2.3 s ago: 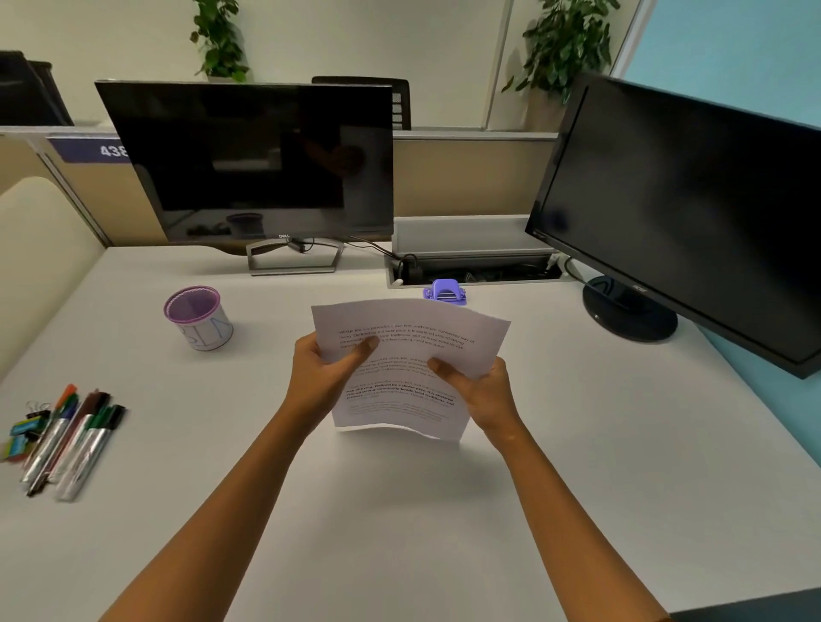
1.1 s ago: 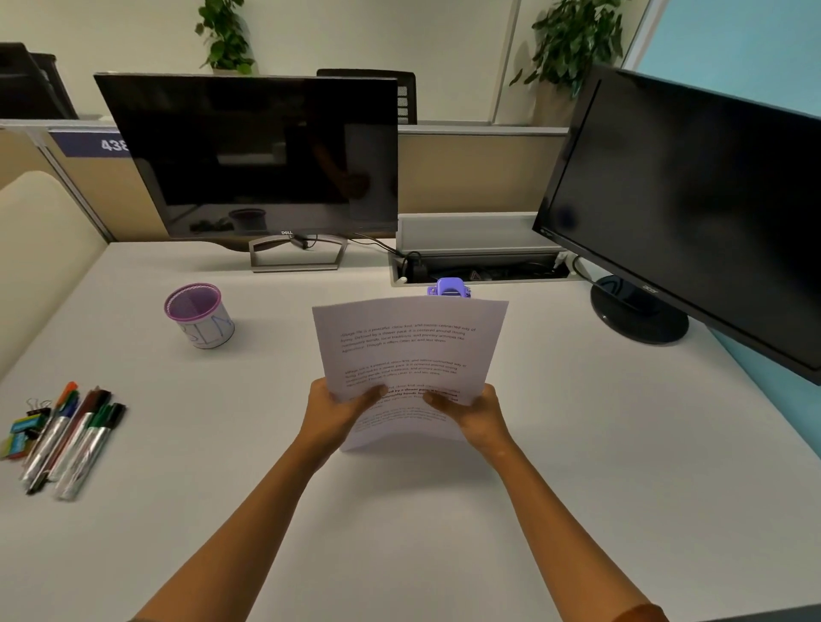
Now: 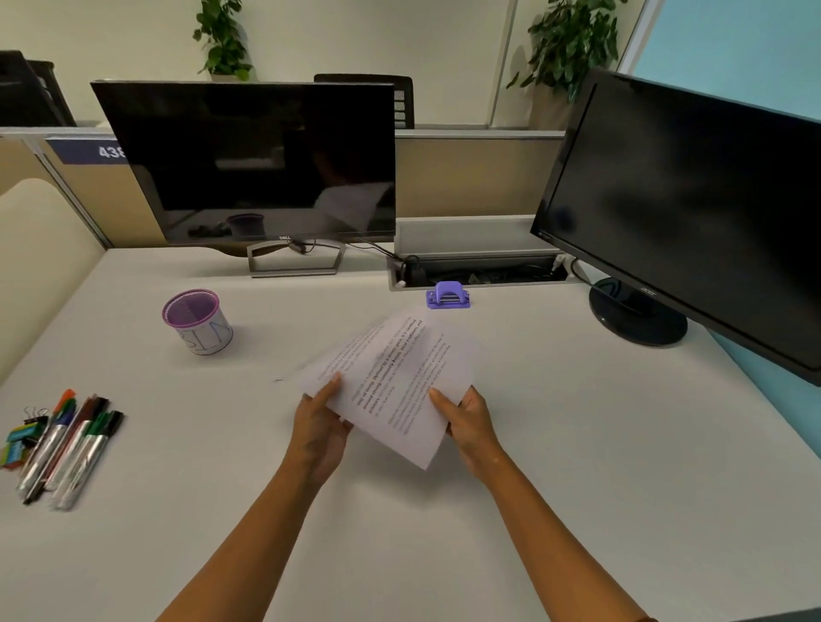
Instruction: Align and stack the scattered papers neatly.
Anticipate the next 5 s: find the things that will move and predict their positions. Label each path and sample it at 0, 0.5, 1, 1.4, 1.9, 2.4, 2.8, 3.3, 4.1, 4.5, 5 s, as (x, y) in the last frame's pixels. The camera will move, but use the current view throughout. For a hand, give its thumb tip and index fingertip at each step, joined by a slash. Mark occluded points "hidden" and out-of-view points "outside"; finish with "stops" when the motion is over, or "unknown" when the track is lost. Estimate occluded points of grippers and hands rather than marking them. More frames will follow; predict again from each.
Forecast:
stack of printed white papers: (391, 381) (408, 442) (409, 439) (411, 368) (409, 382) (406, 381) (398, 341) (414, 363) (405, 356) (402, 359) (379, 323)
left hand: (326, 371)/(338, 363) (343, 431)/(342, 426) (352, 433)/(347, 419) (357, 379)/(352, 360) (353, 385)/(347, 364) (352, 392)/(345, 375) (362, 378)/(353, 362) (292, 339)/(352, 353) (378, 357)/(378, 336) (377, 375)/(374, 352) (370, 355)/(360, 331)
right hand: (434, 393)/(435, 374) (471, 420)/(466, 413) (469, 422)/(468, 413) (482, 362)/(479, 351) (479, 371)/(479, 359) (471, 385)/(475, 372) (446, 372)/(454, 364) (460, 360)/(456, 343) (450, 349)/(447, 336) (444, 368)/(443, 353) (436, 382)/(453, 363)

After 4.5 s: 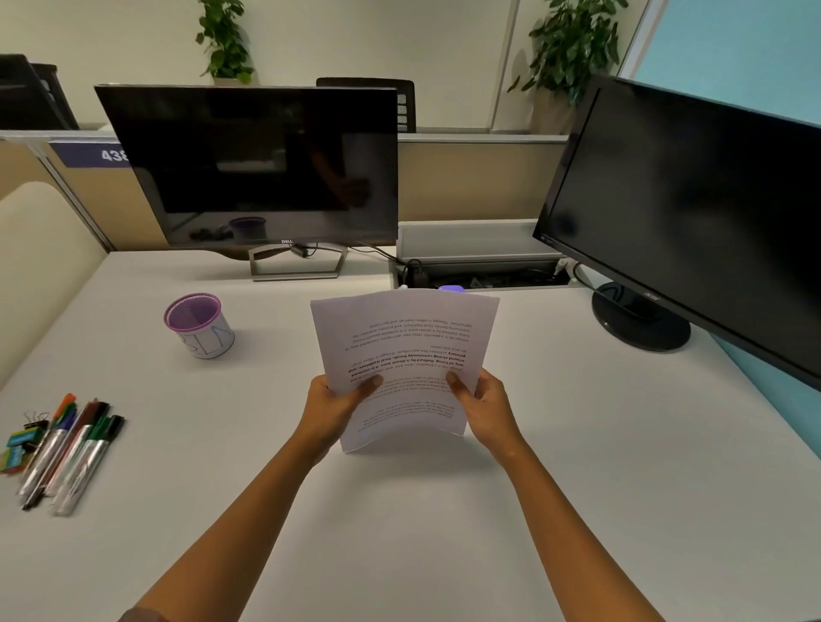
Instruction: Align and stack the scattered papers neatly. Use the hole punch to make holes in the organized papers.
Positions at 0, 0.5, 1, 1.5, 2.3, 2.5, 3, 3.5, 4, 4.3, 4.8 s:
stack of printed white papers: (405, 364) (382, 328) (414, 365) (406, 383) (408, 393) (406, 393) (410, 370) (439, 412) (453, 412) stops
left hand: (380, 380)/(377, 357) (373, 361)/(363, 336) (251, 352)/(319, 347) (350, 385)/(350, 369) (356, 410)/(349, 383) (357, 409)/(346, 386) (384, 405)/(369, 389) (352, 412)/(347, 403) (389, 365)/(388, 358) (424, 326)/(428, 321) (457, 304)/(449, 287)
right hand: (447, 373)/(446, 358) (440, 388)/(456, 368) (480, 385)/(479, 372) (479, 380)/(475, 367) (475, 396)/(477, 380) (473, 399)/(475, 383) (450, 401)/(453, 386) (476, 407)/(477, 400) (486, 399)/(486, 393) stops

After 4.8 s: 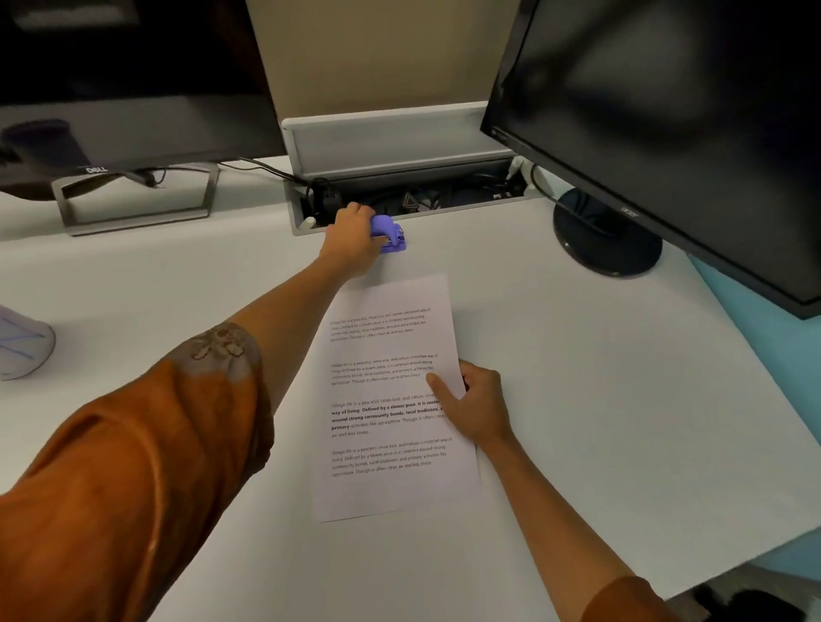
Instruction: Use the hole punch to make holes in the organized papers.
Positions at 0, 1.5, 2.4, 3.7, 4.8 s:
stack of printed white papers: (389, 395) (393, 395) (372, 428) (344, 438) (343, 437)
purple hole punch: (385, 235) (251, 451) (251, 461) stops
left hand: (384, 241)/(372, 217) (249, 435)/(230, 452) (225, 444)/(220, 419) (224, 445)/(232, 427) (225, 449)/(232, 428)
right hand: (432, 375)/(433, 363) (430, 376)/(432, 363) (406, 402)/(405, 385) (380, 411)/(381, 397) (379, 412)/(380, 402)

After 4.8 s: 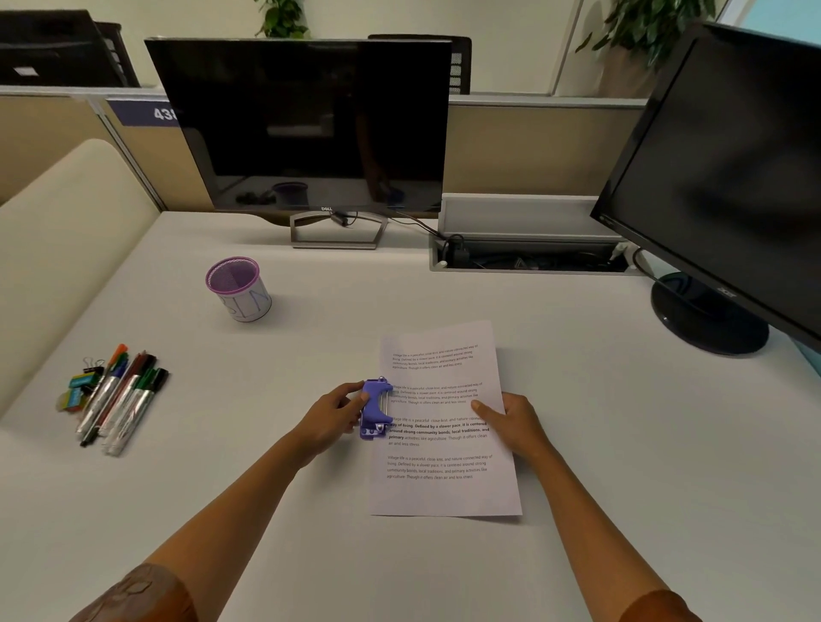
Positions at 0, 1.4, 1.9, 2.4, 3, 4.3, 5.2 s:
stack of printed white papers: (441, 419) (439, 421) (440, 421) (440, 421) (442, 422) (477, 327) (462, 337)
purple hole punch: (376, 408) (378, 415) (378, 413) (378, 416) (353, 427) (337, 414) (337, 414)
left hand: (365, 392)/(367, 385) (393, 362)/(370, 343) (395, 364)/(369, 344) (395, 367)/(369, 341) (370, 367)/(348, 341) (443, 329)/(447, 315) (443, 339)/(436, 321)
right hand: (475, 404)/(475, 402) (475, 406)/(475, 399) (476, 405)/(476, 399) (476, 405)/(476, 399) (475, 405)/(473, 399) (520, 343)/(520, 332) (517, 381)/(559, 363)

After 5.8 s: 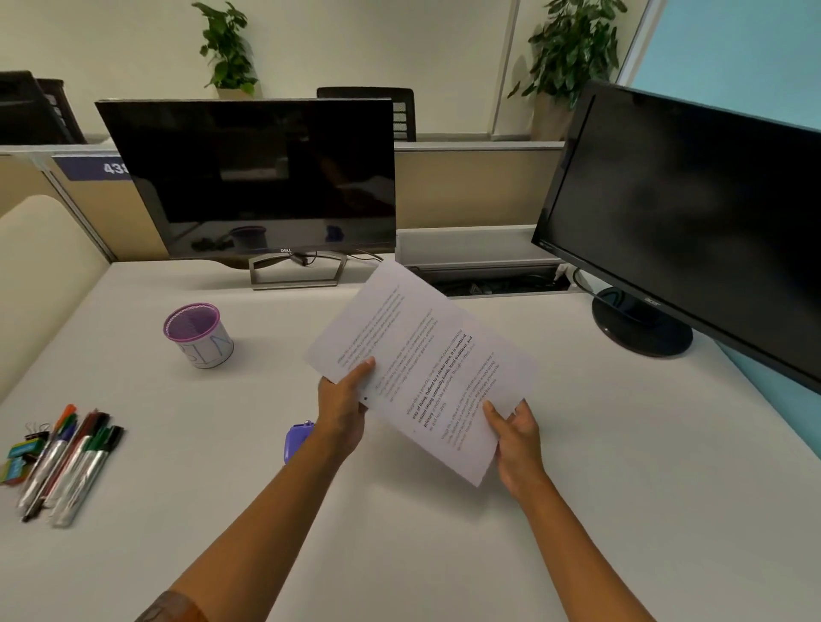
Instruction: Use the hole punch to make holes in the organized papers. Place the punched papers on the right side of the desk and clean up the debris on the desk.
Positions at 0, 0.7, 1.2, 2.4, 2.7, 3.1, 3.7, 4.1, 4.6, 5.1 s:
stack of printed white papers: (423, 369) (442, 385) (448, 392) (575, 399) (602, 418) stops
left hand: (372, 361)/(365, 347) (384, 378)/(383, 362) (391, 395)/(385, 372) (436, 462)/(410, 402) (433, 466)/(410, 402) (433, 467)/(410, 403) (432, 467)/(410, 404) (433, 466)/(411, 403) (425, 469)/(408, 413) (358, 443)/(342, 417)
right hand: (484, 406)/(490, 388) (518, 393)/(519, 381) (515, 402)/(518, 393) (614, 450)/(615, 448) (639, 471)/(646, 477) (643, 469)/(667, 483) (641, 468)/(695, 492) (523, 436)/(555, 422) (440, 437)/(459, 409) (439, 438)/(457, 412)

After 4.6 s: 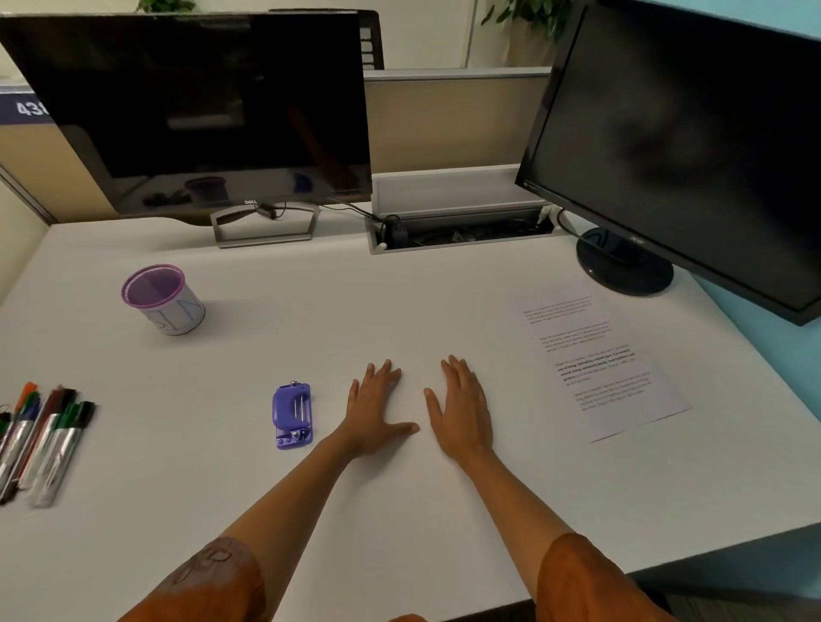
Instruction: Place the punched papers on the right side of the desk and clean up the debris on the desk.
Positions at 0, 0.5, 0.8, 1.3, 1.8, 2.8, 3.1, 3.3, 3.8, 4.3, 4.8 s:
purple hole punch: (293, 414) (293, 414) (292, 408) (291, 419) (259, 411) stops
left hand: (418, 420)/(397, 366) (349, 400)/(330, 375) (299, 406)/(275, 398) (288, 412)/(273, 405) (250, 411)/(242, 404) (316, 442)/(302, 432) (308, 436)/(302, 433) (306, 435)/(302, 433) (306, 432)/(305, 437) (305, 445)/(303, 445) (306, 449)/(303, 448)
right hand: (431, 387)/(449, 359) (430, 389)/(447, 362) (432, 390)/(446, 364) (432, 391)/(443, 367) (433, 391)/(443, 368) (433, 391)/(443, 367) (432, 391)/(442, 368) (433, 391)/(442, 368) (432, 390)/(441, 368) (333, 408)/(331, 392) (303, 392)/(309, 385)

